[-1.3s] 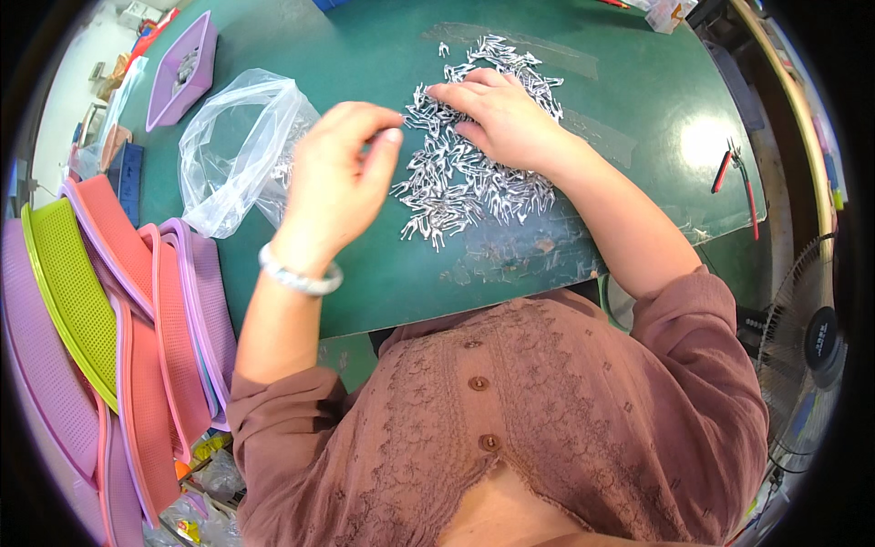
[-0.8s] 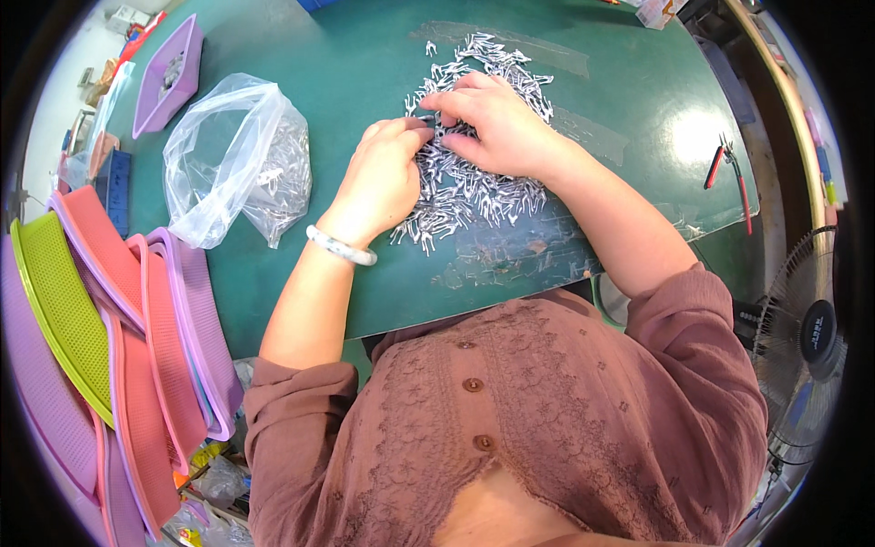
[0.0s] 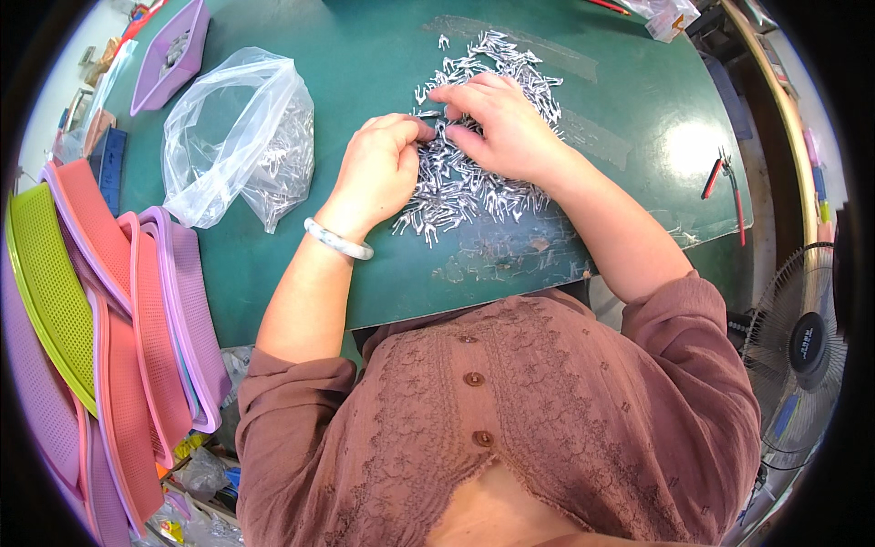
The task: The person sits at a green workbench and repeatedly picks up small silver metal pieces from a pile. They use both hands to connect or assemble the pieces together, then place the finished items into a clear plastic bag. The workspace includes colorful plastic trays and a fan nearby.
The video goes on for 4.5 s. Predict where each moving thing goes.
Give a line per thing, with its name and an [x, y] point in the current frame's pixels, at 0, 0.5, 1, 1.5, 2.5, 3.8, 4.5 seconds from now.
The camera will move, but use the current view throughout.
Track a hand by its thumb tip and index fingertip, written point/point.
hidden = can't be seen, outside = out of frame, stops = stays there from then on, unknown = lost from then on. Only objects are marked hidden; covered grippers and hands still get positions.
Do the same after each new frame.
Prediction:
small silver metal clip: hidden [439, 116] [441, 122] [427, 121] hidden [419, 147] hidden
small silver metal clip: hidden hidden hidden hidden [446, 125] [445, 127] [405, 145]
left hand: [405, 143]/[426, 134] [413, 132]/[422, 123] [425, 132]/[428, 128] [421, 128]/[423, 119] [427, 126]/[431, 127] [422, 119]/[440, 113] [411, 118]/[420, 117]
right hand: [457, 125]/[437, 100] [459, 114]/[444, 92] [460, 121]/[445, 90] [470, 131]/[445, 98] [464, 124]/[447, 88] [462, 120]/[453, 78] [466, 136]/[441, 104]

